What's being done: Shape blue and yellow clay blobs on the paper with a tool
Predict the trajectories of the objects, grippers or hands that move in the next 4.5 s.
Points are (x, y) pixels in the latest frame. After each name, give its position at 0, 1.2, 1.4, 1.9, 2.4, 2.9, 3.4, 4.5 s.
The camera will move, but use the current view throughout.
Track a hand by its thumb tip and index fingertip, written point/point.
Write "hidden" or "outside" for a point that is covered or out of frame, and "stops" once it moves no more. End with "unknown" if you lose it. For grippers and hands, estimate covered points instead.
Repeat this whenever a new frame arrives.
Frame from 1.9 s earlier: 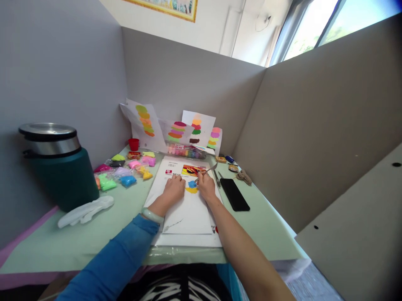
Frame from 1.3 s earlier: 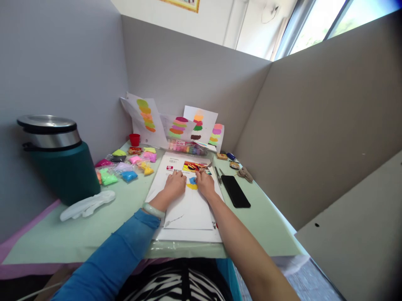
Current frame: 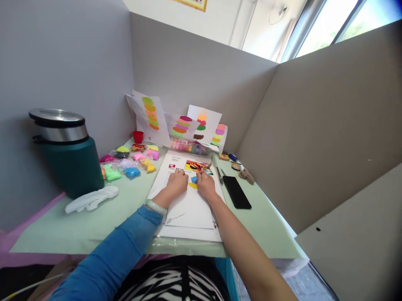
metal fork: (203, 169) (203, 169) (203, 169) (203, 169) (203, 169) (203, 169) (202, 171) (214, 170)
left hand: (186, 181)/(187, 181) (186, 181)/(187, 180) (186, 180)/(187, 181) (186, 181)/(187, 180) (187, 181)/(187, 181) (186, 180)/(187, 180) (186, 181)/(187, 180) (192, 177)/(195, 171)

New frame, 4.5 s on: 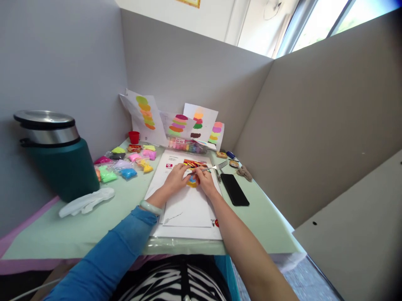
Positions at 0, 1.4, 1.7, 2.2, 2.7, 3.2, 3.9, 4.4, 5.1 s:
metal fork: (210, 168) (191, 168) (174, 167) (176, 165) (181, 168) (180, 166) (181, 168) (179, 166) (179, 175)
left hand: (189, 176)/(192, 169) (183, 165)/(185, 171) (182, 169)/(184, 173) (184, 169)/(184, 176) (187, 171)/(186, 179) (187, 170)/(186, 178) (186, 171)/(185, 179) (186, 171)/(186, 178) (178, 178)/(177, 179)
right hand: (197, 168)/(193, 172) (207, 164)/(200, 175) (199, 170)/(198, 179) (208, 170)/(204, 178) (206, 171)/(203, 179) (207, 171)/(203, 180) (204, 173)/(203, 180) (202, 179)/(204, 178) (203, 179)/(203, 178)

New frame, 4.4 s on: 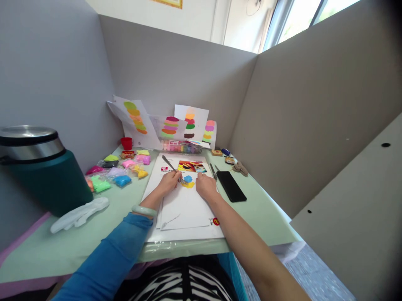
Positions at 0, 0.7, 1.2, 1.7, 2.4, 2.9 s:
metal fork: (174, 169) (174, 177) (174, 182) stops
round steel and black bottle lid: (25, 134) (25, 134) (25, 134) (22, 134) (127, 203) (128, 202)
left hand: (181, 173)/(181, 180) (173, 181)/(173, 182) (68, 150)/(12, 129) (48, 136)/outside (121, 210)/(128, 199) (75, 174)/(12, 166)

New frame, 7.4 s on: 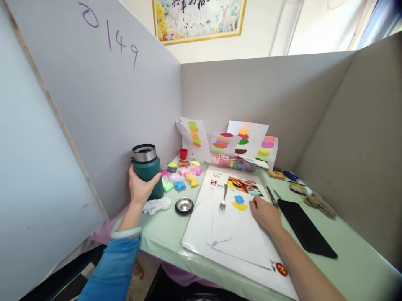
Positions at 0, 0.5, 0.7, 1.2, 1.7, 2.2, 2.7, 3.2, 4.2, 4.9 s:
metal fork: (224, 198) (224, 198) (224, 198) (224, 198) (224, 198) (224, 198) (224, 196) (231, 181) (273, 194) (265, 196)
round steel and black bottle lid: (184, 206) (184, 206) (184, 206) (187, 207) (139, 135) (147, 144) stops
left hand: (159, 175)/(135, 162) (157, 176)/(137, 160) (169, 186)/(156, 169) (183, 215)/(196, 201) (154, 142)/(138, 124) (156, 149)/(138, 135) (228, 195)/(225, 190) (230, 186)/(231, 184) (234, 195)/(233, 192) (231, 206)/(230, 195)
right hand: (253, 202)/(254, 206) (253, 201)/(254, 205) (252, 201)/(254, 205) (253, 201)/(254, 205) (253, 201)/(254, 205) (253, 201)/(254, 204) (254, 201)/(254, 203) (256, 194)/(255, 199) (269, 187)/(262, 192) (261, 194)/(255, 201)

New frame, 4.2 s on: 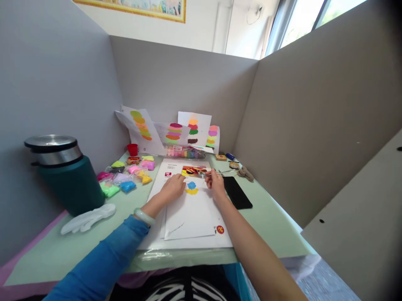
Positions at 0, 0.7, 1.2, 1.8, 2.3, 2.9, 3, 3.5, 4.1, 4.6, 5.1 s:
metal fork: (215, 174) (210, 177) (208, 178) (209, 178) (208, 177) (208, 177) (208, 177) (209, 177) (213, 176) (204, 186) (192, 177)
left hand: (186, 183)/(186, 180) (184, 193)/(183, 184) stops
right hand: (211, 169)/(207, 175) (206, 176)/(203, 184) (204, 178)/(200, 186) (205, 177)/(201, 185) (205, 177)/(201, 185) (204, 177)/(200, 185) (203, 177)/(200, 185) (205, 177)/(201, 185) (209, 175)/(204, 182) (194, 181)/(189, 178) (194, 180)/(193, 176)

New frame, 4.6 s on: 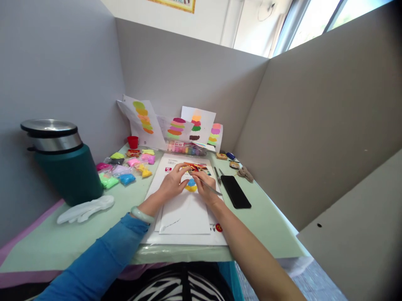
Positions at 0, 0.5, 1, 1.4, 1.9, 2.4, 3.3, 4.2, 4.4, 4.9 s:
metal fork: (205, 183) (193, 174) (178, 170) stops
left hand: (187, 179)/(190, 167) (185, 176)/(188, 174) (187, 177)/(188, 179) stops
right hand: (195, 178)/(191, 175) (196, 177)/(195, 173) (204, 181)/(203, 182) (203, 182)/(203, 182) (202, 181)/(202, 182) stops

